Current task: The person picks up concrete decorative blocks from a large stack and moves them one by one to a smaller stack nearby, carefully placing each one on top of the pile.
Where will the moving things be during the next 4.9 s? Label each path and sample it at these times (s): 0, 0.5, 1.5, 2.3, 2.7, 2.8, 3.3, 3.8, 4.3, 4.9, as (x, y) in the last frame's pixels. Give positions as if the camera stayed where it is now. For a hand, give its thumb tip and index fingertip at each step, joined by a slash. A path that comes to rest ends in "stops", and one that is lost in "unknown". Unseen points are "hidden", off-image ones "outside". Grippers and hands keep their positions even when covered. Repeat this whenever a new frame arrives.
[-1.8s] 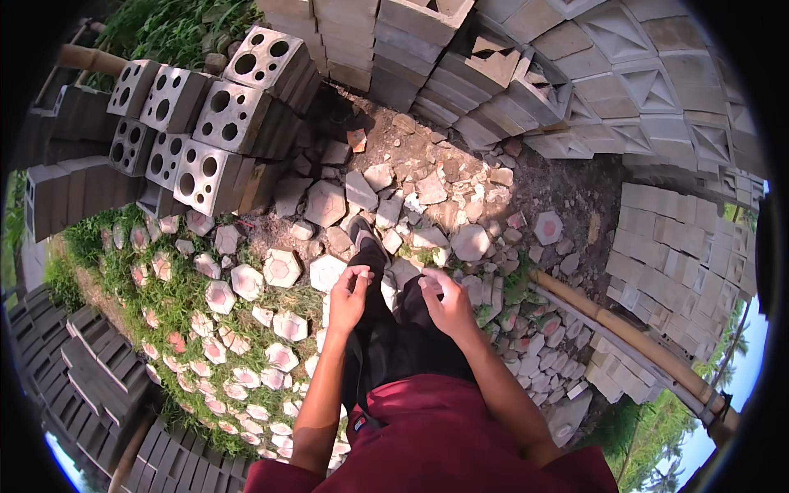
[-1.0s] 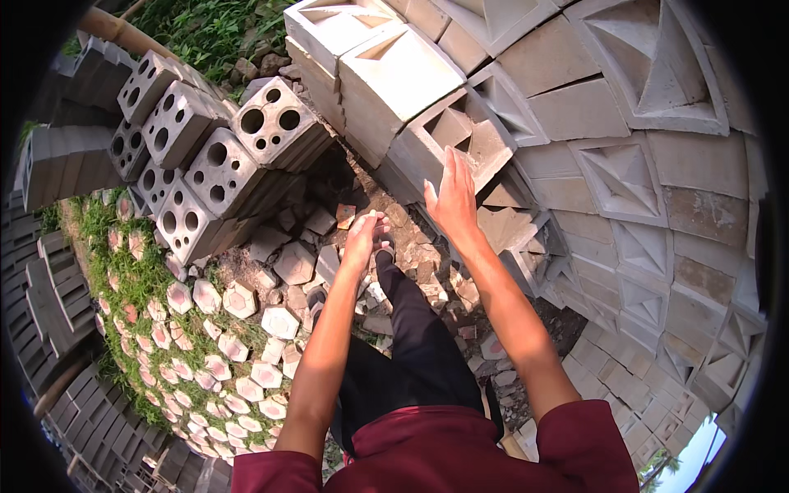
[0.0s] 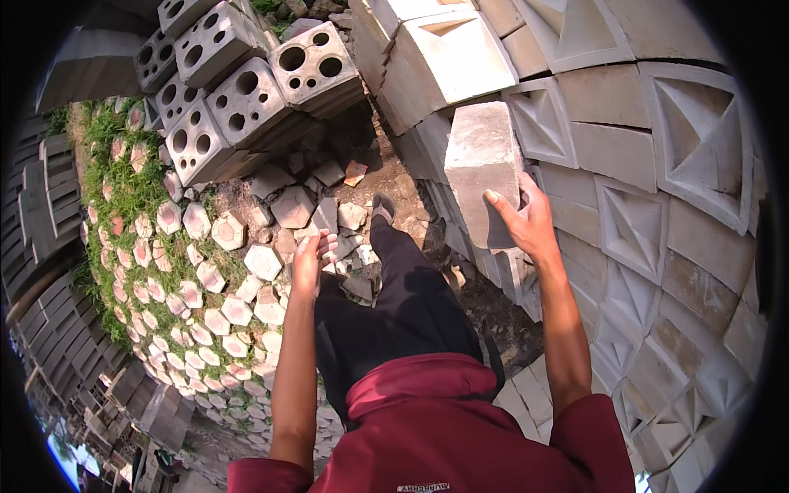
square concrete breeze block, beige-grey: (485, 173) (248, 346) (205, 437) (138, 419) (123, 400) (125, 404) (116, 418) (111, 406) (105, 411) (112, 429)
right hand: (489, 196)/(496, 175) (267, 361)/(268, 340) (157, 414)/(169, 406) (104, 401)/(116, 399) (95, 382)/(105, 384) (96, 384)/(106, 387) (98, 399)/(105, 396) (97, 396)/(102, 395) (95, 407)/(100, 406) (104, 425)/(106, 422)

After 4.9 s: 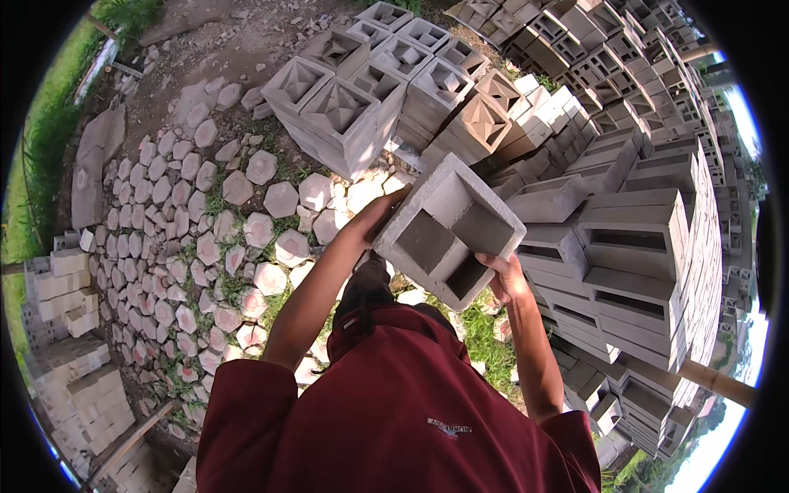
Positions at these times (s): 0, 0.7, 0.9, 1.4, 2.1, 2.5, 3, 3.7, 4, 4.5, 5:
square concrete breeze block, beige-grey: (449, 230) (441, 109) (434, 84) (418, 68) (391, 69) (378, 77) (372, 79) (368, 72) (368, 72) (368, 72) hidden
left hand: (407, 185)/(422, 200) (376, 67)/(394, 88) (384, 78)/(375, 98) (418, 88)/(412, 90) (380, 88)/(361, 90) (372, 93)/(349, 89) (374, 96)/(352, 86) (361, 89)/(345, 87) (346, 102)/(347, 103) (317, 203)/(313, 206) (320, 345)/(317, 341)
right hand: (482, 256)/(480, 232) (470, 140)/(464, 133) (460, 110)/(455, 108) (441, 85)/(440, 78) (411, 89)/(410, 93) (394, 99)/(396, 103) (388, 101)/(389, 104) (389, 84)/(390, 90) (391, 71)/(389, 77) (333, 125)/(335, 129) (292, 268)/(293, 266)

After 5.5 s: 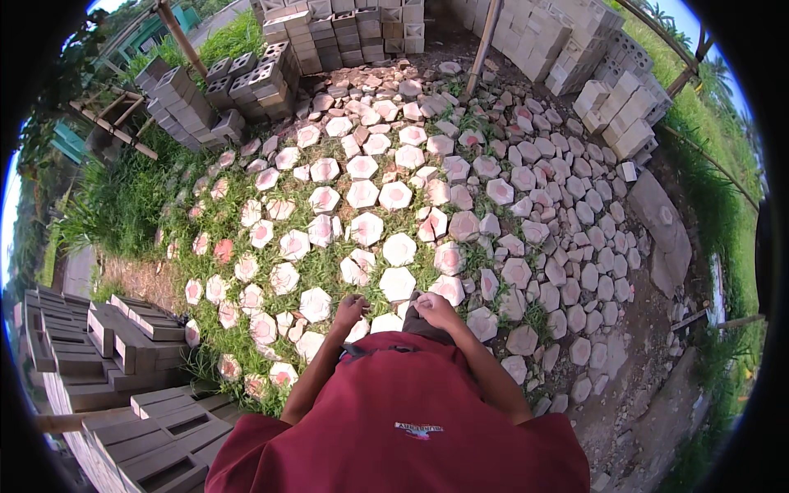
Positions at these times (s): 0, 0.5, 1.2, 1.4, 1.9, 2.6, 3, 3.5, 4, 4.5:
left hand: (369, 295)/(370, 296) (383, 218)/(386, 219) (336, 112)/(339, 117) (331, 107)/(335, 112) (319, 64)/(322, 68) (319, 51)/(322, 53) (308, 37)/(311, 39) (316, 47)/(320, 49) (321, 33)/(327, 34) (321, 39)/(328, 38)
right hand: (421, 304)/(423, 302) (422, 224)/(423, 225) (377, 117)/(379, 121) (369, 105)/(370, 107) (352, 58)/(354, 60) (346, 42)/(349, 44) (323, 29)/(325, 31) (328, 35)/(330, 34) (331, 23)/(330, 20) (333, 26)/(333, 24)

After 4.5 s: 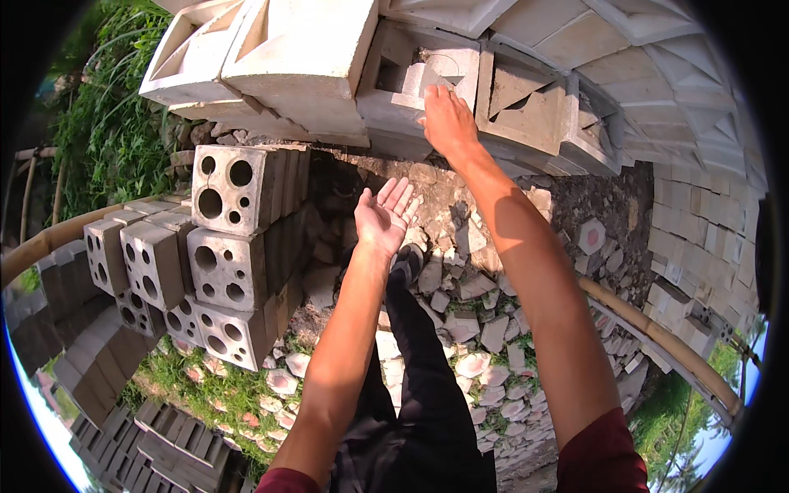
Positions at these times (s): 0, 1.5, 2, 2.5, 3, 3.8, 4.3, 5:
square concrete breeze block, grey: (419, 81) (415, 370) (422, 470) outside outside outside outside outside
left hand: (369, 191)/(397, 180) (386, 314)/(400, 321) (440, 438)/(442, 436) (475, 477)/(469, 471) outside outside outside outside
right hand: (431, 114)/(434, 99) (459, 395)/(450, 387) (439, 484)/(423, 471) outside outside outside outside outside

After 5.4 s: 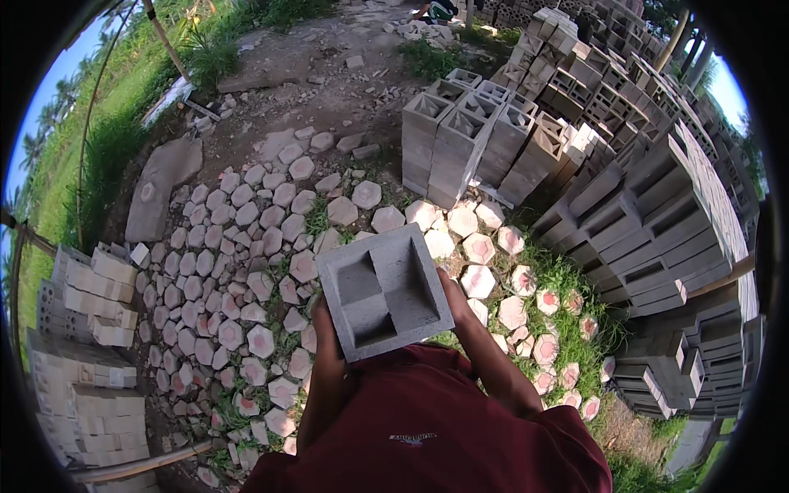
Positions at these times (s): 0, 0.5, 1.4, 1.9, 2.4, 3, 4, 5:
square concrete breeze block, grey: (385, 291) (382, 180) (353, 71) (367, 46) (394, 32) (424, 26) (461, 44) (455, 57)
left hand: (324, 295)/(338, 289) (340, 189)/(352, 187) (321, 81)/(330, 83) (340, 56)/(349, 59) (383, 29)/(388, 37) (423, 19)/(429, 28) (482, 44)/(478, 55) (459, 62)/(458, 67)
right hand: (437, 267)/(417, 273) (426, 169)/(412, 178) (382, 64)/(373, 78) (392, 41)/(384, 49) (417, 36)/(409, 47) (441, 32)/(435, 41) (456, 48)/(458, 58) (443, 60)/(441, 70)

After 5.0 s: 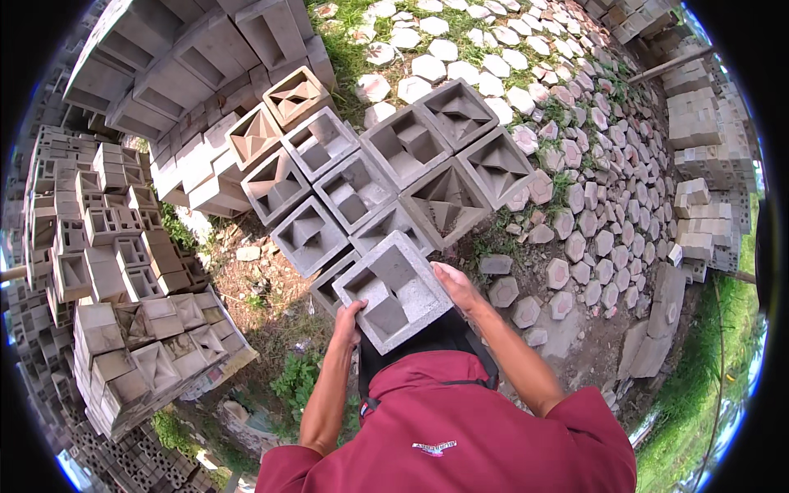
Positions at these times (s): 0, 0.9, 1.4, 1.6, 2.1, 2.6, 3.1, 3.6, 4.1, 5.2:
square concrete breeze block, grey: (392, 291) (393, 249) (394, 245) (394, 244) (396, 243) (395, 241) (393, 240) (393, 240) (393, 240) hidden
left hand: (365, 302)/(367, 298) (370, 261)/(365, 257) (370, 254)/(365, 251) (369, 254)/(364, 248) (370, 249)/(364, 245) (367, 239)/(361, 241) (366, 269)/(370, 266) (428, 283)/(430, 284) (544, 226)/(541, 230) (634, 103)/(631, 109)
right hand: (440, 271)/(434, 266) (417, 264)/(424, 266) (416, 260)/(423, 265) (416, 259)/(423, 264) (418, 259)/(424, 263) (417, 256)/(426, 257) (412, 289)/(413, 287) (468, 291)/(474, 287) (558, 268)/(556, 265) (655, 144)/(648, 144)

